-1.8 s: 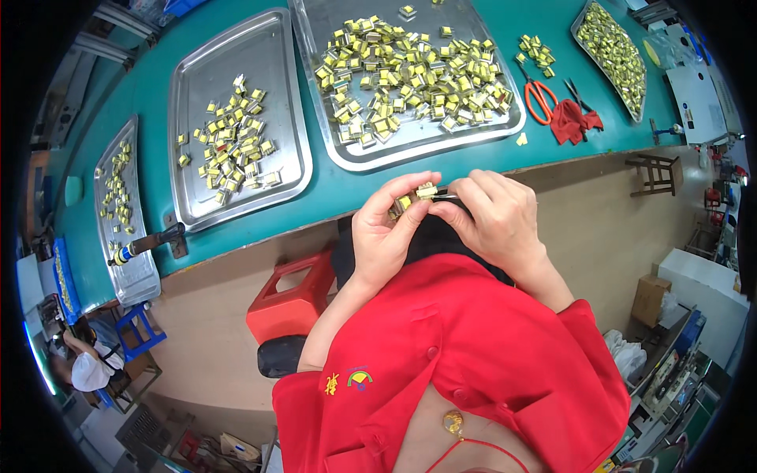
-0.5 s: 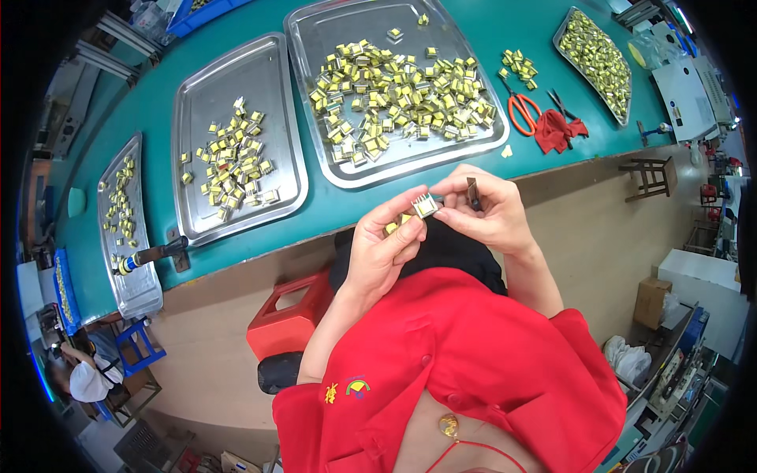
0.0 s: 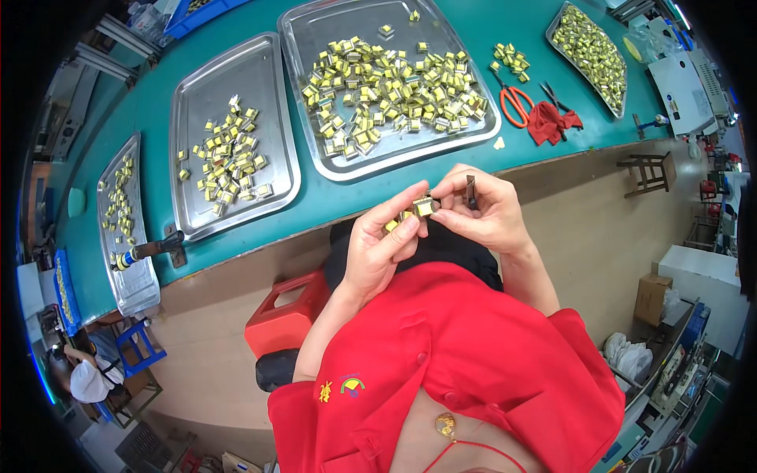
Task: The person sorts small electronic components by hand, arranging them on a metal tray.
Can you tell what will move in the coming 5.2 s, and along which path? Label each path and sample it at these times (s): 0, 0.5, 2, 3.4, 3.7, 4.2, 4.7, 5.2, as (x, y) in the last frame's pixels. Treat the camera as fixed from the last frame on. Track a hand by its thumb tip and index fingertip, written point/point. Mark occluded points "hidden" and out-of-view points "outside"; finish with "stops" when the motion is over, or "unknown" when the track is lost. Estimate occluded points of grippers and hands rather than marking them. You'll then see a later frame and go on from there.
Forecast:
metal tweezers: (471, 192) (461, 198) (444, 129) (465, 187) (464, 188) (433, 205) (431, 210) (431, 211)
bunch of small yellow components: (397, 221) (387, 221) (367, 222) hidden hidden hidden hidden hidden
small yellow component: (423, 207) (410, 197) (370, 191) hidden hidden hidden hidden hidden
left hand: (412, 221)/(419, 185) (405, 206)/(411, 179) (350, 183)/(371, 168) (408, 207)/(409, 177) (412, 213)/(408, 179) (410, 215)/(405, 181) stops
right hand: (438, 216)/(436, 195) (426, 212)/(423, 190) (440, 136)/(447, 123) (432, 210)/(428, 180) (429, 212)/(426, 184) (424, 217)/(440, 195) (422, 220)/(445, 206) (422, 221)/(447, 208)

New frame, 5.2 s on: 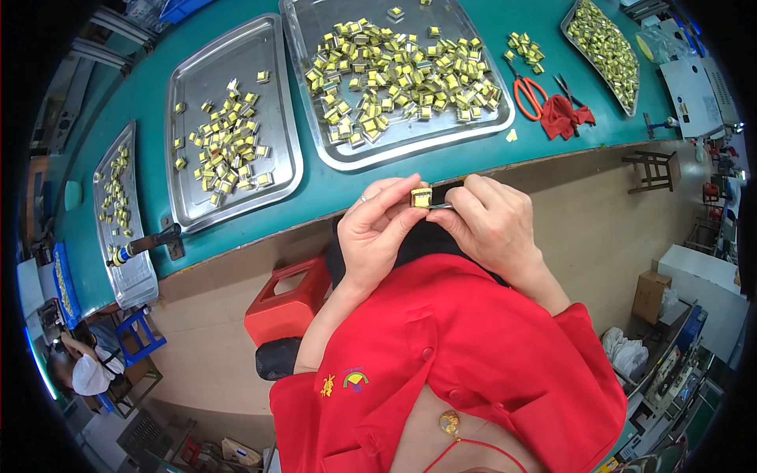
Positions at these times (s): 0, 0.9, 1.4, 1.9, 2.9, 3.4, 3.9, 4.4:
metal tweezers: (441, 206) (479, 184) (468, 185) (467, 186) (493, 141) (463, 104) (475, 111) (461, 150)
small yellow component: (421, 197) (414, 195) (419, 193) (423, 191) (401, 186) (409, 173) (395, 191) (396, 197)
small yellow component: hidden hidden hidden hidden hidden hidden (455, 115) (430, 161)
left hand: (419, 210)/(415, 177) (407, 204)/(406, 166) (408, 202)/(413, 171) (411, 200)/(422, 170) (391, 191)/(401, 165) (392, 176)/(407, 153) (386, 168)/(405, 157) (415, 182)/(416, 154)
right hand: (432, 216)/(458, 203) (441, 206)/(446, 182) (433, 207)/(434, 180) (433, 204)/(436, 180) (466, 150)/(474, 129) (465, 122)/(483, 124) (465, 121)/(470, 111) (443, 158)/(438, 146)

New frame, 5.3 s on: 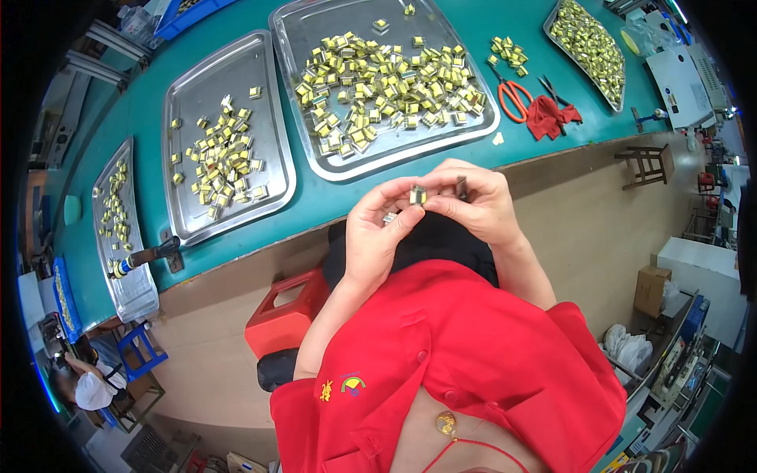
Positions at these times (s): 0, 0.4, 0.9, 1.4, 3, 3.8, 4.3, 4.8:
metal tweezers: (461, 188) (460, 185) (461, 120) (474, 131) (477, 155) (475, 176) (468, 198) (463, 206)
small yellow component: (418, 195) (414, 194) (405, 184) (382, 202) (382, 212) hidden hidden hidden
small yellow component: hidden hidden hidden (436, 146) (408, 198) hidden hidden hidden
small yellow component: hidden hidden hidden hidden hidden (433, 183) (421, 210) (424, 209)
left hand: (419, 210)/(413, 181) (406, 203)/(413, 177) (402, 197)/(403, 170) (404, 195)/(406, 170) (414, 209)/(414, 181) (402, 199)/(410, 181) (402, 210)/(417, 195) (407, 208)/(419, 191)
right hand: (428, 209)/(424, 181) (424, 207)/(422, 177) (445, 130)/(453, 109) (444, 148)/(448, 127) (444, 174)/(446, 149) (439, 195)/(440, 160) (433, 224)/(432, 193) (424, 225)/(420, 195)

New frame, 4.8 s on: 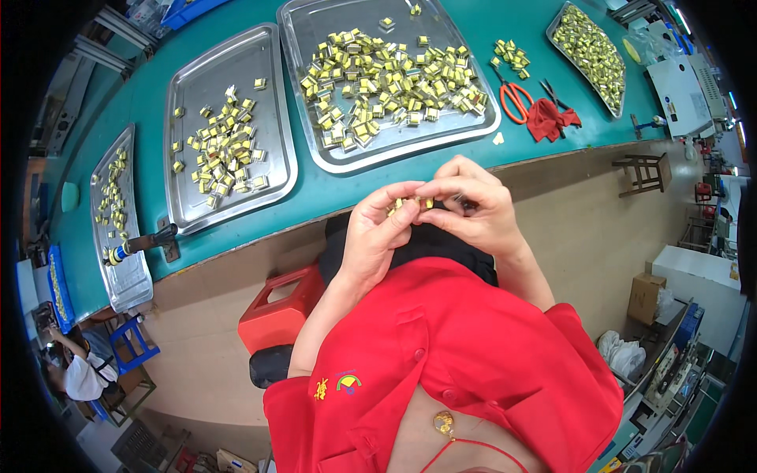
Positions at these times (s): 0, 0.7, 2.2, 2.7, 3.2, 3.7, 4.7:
metal tweezers: (465, 202) (463, 194) (487, 102) (479, 175) (476, 187) (471, 187) (486, 114)
small yellow component: hidden hidden hidden (435, 186) (428, 193) (424, 190) (406, 183)
left hand: (409, 202)/(421, 186) (423, 216)/(422, 185) (369, 172)/(370, 147) (426, 202)/(426, 169) (421, 210)/(417, 179) (411, 196)/(417, 173) (409, 194)/(410, 170)
right hand: (425, 220)/(424, 189) (433, 204)/(430, 187) (476, 107)/(483, 95) (451, 189)/(442, 168) (441, 205)/(435, 179) (433, 207)/(430, 175) (470, 121)/(479, 103)

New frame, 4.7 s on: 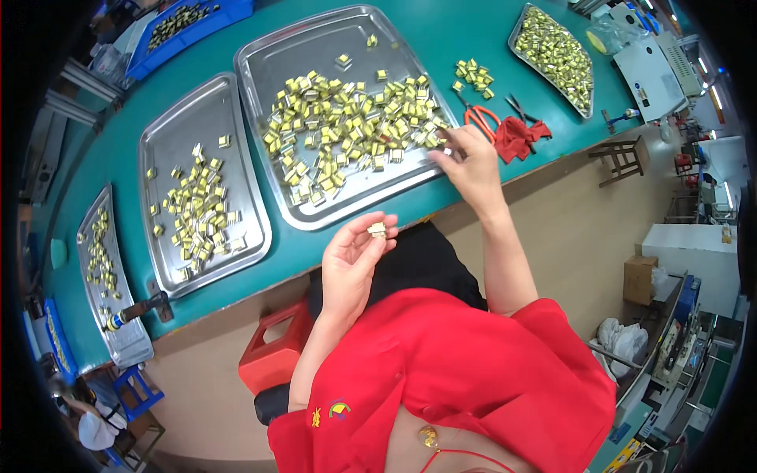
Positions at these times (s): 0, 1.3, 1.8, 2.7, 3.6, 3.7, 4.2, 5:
metal tweezers: (452, 143) (446, 224) (443, 228) (434, 139) (418, 246) (419, 247) (420, 252) (421, 254)
small yellow component: (377, 229) (361, 269) hidden hidden hidden hidden hidden hidden
small yellow component: hidden (401, 239) (397, 239) (381, 228) hidden hidden hidden hidden
small yellow component: hidden (410, 159) (410, 159) (410, 159) (388, 249) stops
left hand: (381, 240)/(380, 215) (396, 255)/(387, 229) (385, 247)/(391, 220) (385, 242)/(382, 215) (378, 262)/(384, 230) (380, 262)/(385, 230) (382, 260)/(386, 229) (383, 262)/(392, 233)
right hand: (436, 152)/(444, 133) (412, 250)/(405, 221) (407, 251)/(402, 223) (424, 147)/(430, 130) (398, 264)/(446, 243) (401, 263)/(447, 245) stops

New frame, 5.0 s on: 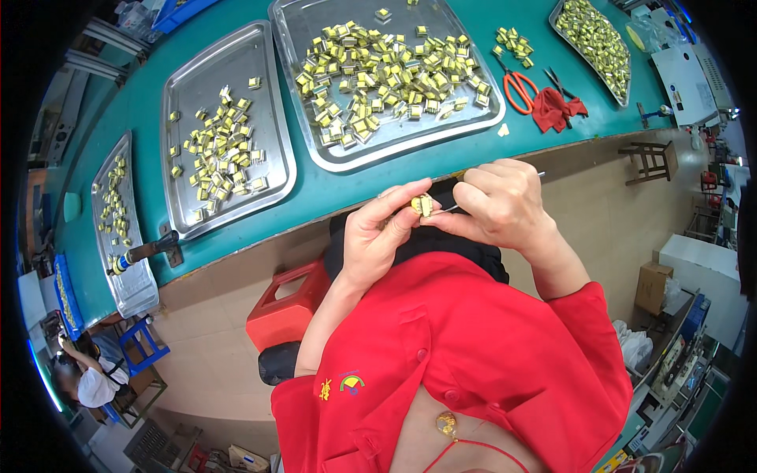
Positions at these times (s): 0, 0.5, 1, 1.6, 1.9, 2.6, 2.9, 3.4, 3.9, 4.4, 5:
metal tweezers: (452, 207) (454, 201) (487, 121) (494, 145) (491, 176) (478, 203) (479, 192) (466, 105) (492, 153) (481, 199) (480, 186)
small yellow component: (422, 205) (420, 203) (393, 186) (395, 194) (396, 203) hidden hidden hidden hidden hidden hidden
small yellow component: (460, 103) (460, 103) (460, 103) (451, 155) (439, 189) (431, 195) (428, 193) (415, 186) (415, 184) (408, 193) (408, 190)
small yellow component: (445, 111) (445, 111) (445, 111) (445, 111) (445, 111) (445, 111) (445, 111) (447, 113) (453, 157) (450, 197) (439, 190)
left hand: (411, 212)/(423, 183) (408, 208)/(423, 179) (376, 182)/(397, 169) (427, 190)/(424, 158) (432, 205)/(428, 176) (421, 201)/(431, 175) (418, 198)/(429, 173) (422, 200)/(420, 173) (422, 200)/(420, 172) (415, 206)/(411, 175) (412, 198)/(413, 173)
right hand: (435, 216)/(480, 206) (430, 222)/(482, 202) (474, 127)/(479, 117) (459, 159)/(455, 144) (453, 199)/(446, 172) (438, 212)/(436, 181) (438, 205)/(437, 179) (453, 119)/(463, 100) (462, 168)/(451, 143) (462, 198)/(434, 174) (438, 209)/(437, 174)

